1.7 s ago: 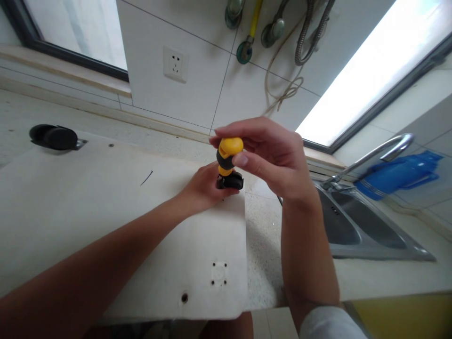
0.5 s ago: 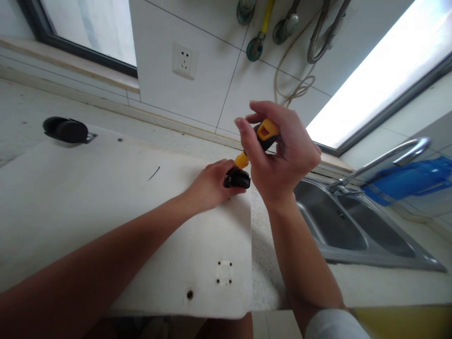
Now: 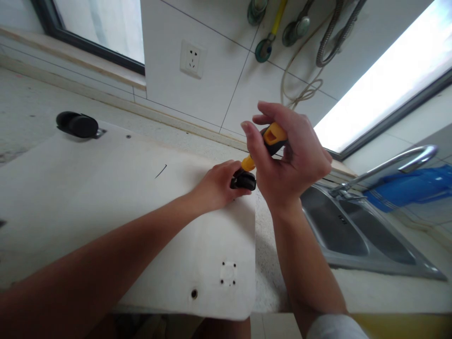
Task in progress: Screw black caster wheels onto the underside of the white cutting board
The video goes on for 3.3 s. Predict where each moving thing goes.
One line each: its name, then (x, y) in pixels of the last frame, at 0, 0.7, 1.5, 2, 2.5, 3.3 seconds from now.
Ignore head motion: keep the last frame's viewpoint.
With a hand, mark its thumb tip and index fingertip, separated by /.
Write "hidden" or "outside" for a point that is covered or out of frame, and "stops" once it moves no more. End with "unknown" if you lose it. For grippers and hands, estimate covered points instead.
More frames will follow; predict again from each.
yellow and black screwdriver: (257, 154) (256, 155) (258, 148) (257, 145) (263, 146) (297, 144)
left hand: (249, 189)/(246, 178) (247, 188)/(244, 178) (249, 190)/(245, 173) (249, 190)/(243, 169) (248, 192)/(244, 169) (246, 193)/(248, 168)
right hand: (251, 125)/(254, 110) (248, 123)/(248, 110) (252, 132)/(253, 108) (253, 134)/(247, 99) (258, 123)/(259, 110) (312, 112)/(337, 115)

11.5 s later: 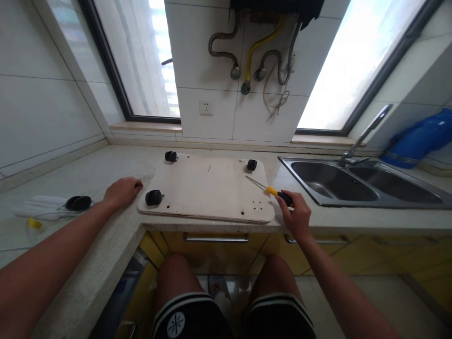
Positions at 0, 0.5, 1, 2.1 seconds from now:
left hand: (141, 187)/(142, 189) (142, 176)/(142, 177) (149, 160)/(148, 160) (126, 187)/(122, 185)

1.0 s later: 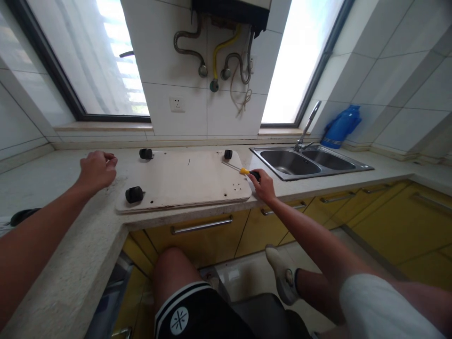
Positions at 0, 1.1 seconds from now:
left hand: (121, 158)/(119, 159) (94, 192)/(88, 191)
right hand: (247, 175)/(250, 171) (254, 179)/(257, 178)

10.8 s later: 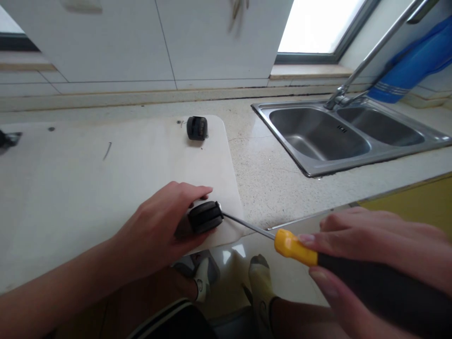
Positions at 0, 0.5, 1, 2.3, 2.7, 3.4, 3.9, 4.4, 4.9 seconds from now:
yellow and black screwdriver: (311, 254) (301, 247) (308, 273) (313, 277) (299, 253) (318, 245) (332, 239) outside outside
black caster wheel: (206, 217) (212, 224) (212, 224) (212, 224) (212, 224) (228, 224) (209, 217) (207, 263) (215, 284)
left hand: (207, 221)/(212, 194) (119, 234)/(102, 177) outside outside (122, 230)/(137, 222) (248, 210)/(250, 208) (228, 198)/(232, 195) (209, 212)/(204, 190) (212, 222)/(207, 201)
right hand: (310, 260)/(306, 251) (308, 259)/(302, 242) (310, 283)/(312, 267) (310, 278)/(320, 282) (304, 278)/(303, 243) unknown

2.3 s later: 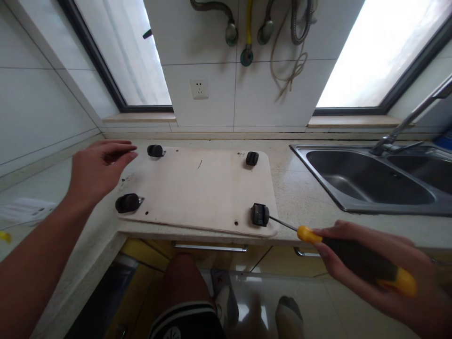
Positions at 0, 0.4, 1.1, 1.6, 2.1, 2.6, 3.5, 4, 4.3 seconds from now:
yellow and black screwdriver: (321, 240) (318, 238) (331, 235) (341, 233) (388, 244) (392, 251) (358, 239) (346, 229) (346, 228)
black caster wheel: (260, 215) (260, 215) (270, 216) (258, 208) (258, 228) (266, 231) (259, 227) (258, 223) (258, 222)
left hand: (142, 152)/(138, 149) (231, 194)/(235, 193) (284, 213)/(285, 213) (271, 201)/(273, 201) (263, 199)/(257, 192) (267, 201)/(262, 195) (257, 197)/(246, 194) stops

